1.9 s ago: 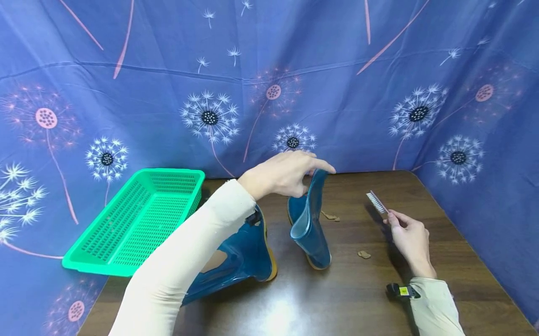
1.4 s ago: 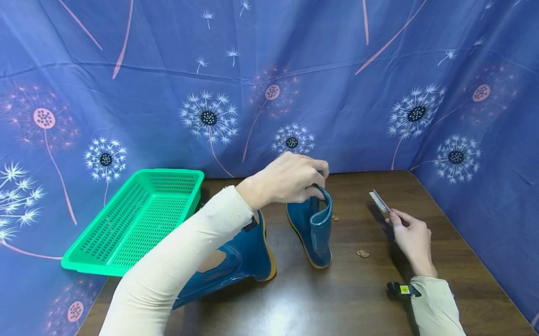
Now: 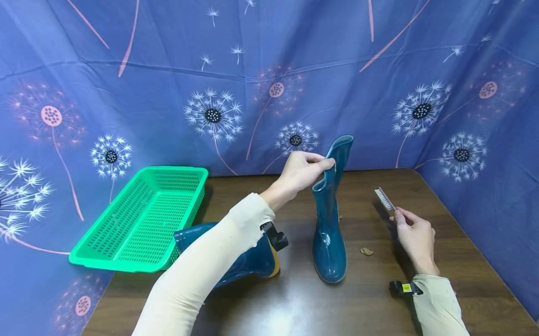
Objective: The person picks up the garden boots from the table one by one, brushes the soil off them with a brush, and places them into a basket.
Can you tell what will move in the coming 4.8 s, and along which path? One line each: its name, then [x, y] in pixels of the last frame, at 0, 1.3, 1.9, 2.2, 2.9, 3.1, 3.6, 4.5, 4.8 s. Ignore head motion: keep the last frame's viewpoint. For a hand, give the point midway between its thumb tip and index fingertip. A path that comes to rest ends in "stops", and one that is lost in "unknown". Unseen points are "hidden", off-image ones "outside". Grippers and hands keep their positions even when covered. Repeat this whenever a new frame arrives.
teal rubber boot with yellow sole: [329, 219] [270, 219] [268, 216] stops
pink scrub brush: [387, 203] [269, 207] [241, 207] [250, 201] [244, 205] [241, 204] [242, 205] [249, 201] [254, 208]
left hand: [338, 163] [230, 204] stops
right hand: [405, 209] [284, 218] [252, 220] [259, 214] [256, 216] [254, 218] [255, 218] [259, 215] [262, 217]

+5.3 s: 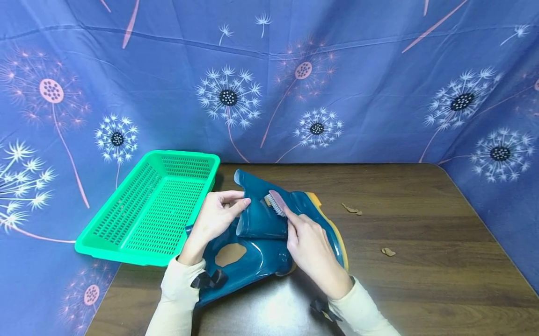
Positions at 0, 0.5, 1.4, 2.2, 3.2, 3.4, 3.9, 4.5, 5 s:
pink scrub brush: [280, 206] [283, 209] [284, 210] [319, 202] [312, 212] [311, 207] [312, 206] [304, 215] [312, 207]
tan patch of soil: [269, 201] [271, 204] hidden [292, 212] [298, 212] stops
left hand: [253, 200] [253, 200] [252, 199] [255, 199] [253, 190] stops
right hand: [290, 215] [293, 218] [297, 220] [329, 213] [325, 222] [323, 219] [326, 218] [322, 226] [325, 219]

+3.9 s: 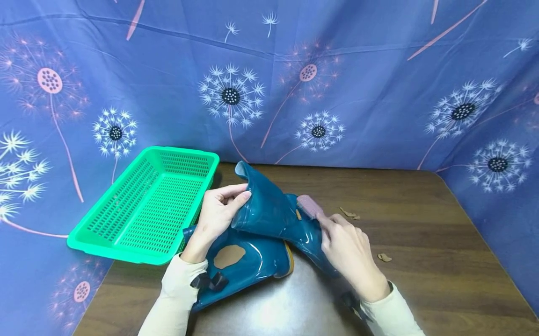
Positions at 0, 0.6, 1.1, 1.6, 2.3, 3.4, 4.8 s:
pink scrub brush: [312, 209] [304, 218] [312, 210] [326, 207] [320, 206] [318, 206] [312, 218]
right hand: [326, 222] [321, 230] [325, 222] [337, 222] [336, 222] [337, 220] [333, 231]

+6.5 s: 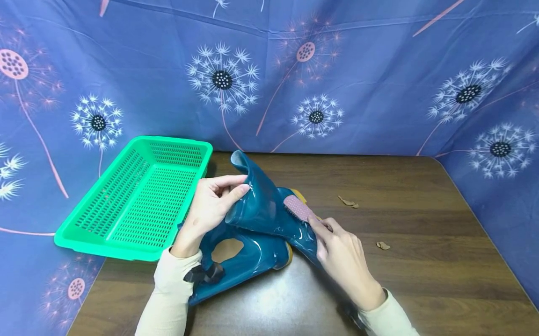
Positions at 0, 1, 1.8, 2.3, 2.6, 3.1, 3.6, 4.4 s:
pink scrub brush: [302, 211] [317, 207] [319, 204] [305, 215] [326, 197] [317, 209] [312, 212] [310, 212]
right hand: [322, 226] [334, 224] [336, 221] [327, 232] [343, 216] [335, 222] stops

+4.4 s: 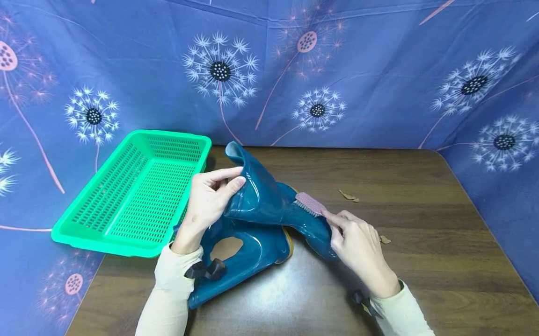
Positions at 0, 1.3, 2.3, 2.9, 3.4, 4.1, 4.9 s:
teal rubber boot with yellow sole: [242, 253] [242, 253] [242, 253] [238, 267] stops
left hand: [247, 175] [246, 176] [240, 179] stops

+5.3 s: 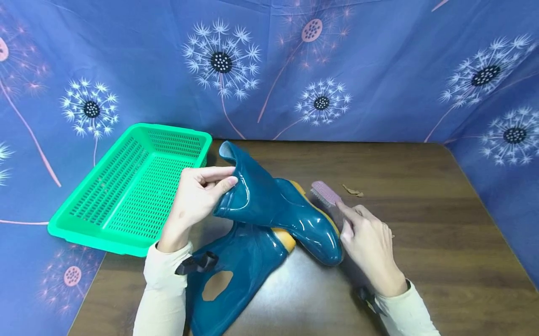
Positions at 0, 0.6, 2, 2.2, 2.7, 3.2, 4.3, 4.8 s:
teal rubber boot with yellow sole: [274, 203] [274, 200] [323, 204] [323, 204] [329, 195] [326, 178] [281, 160] [230, 151]
pink scrub brush: [328, 197] hidden [434, 203] [432, 202] [437, 203] [434, 203] [428, 203] [428, 204]
left hand: [240, 175] [242, 173] [326, 140] [327, 140] [339, 131] [328, 125] [280, 88] [208, 67]

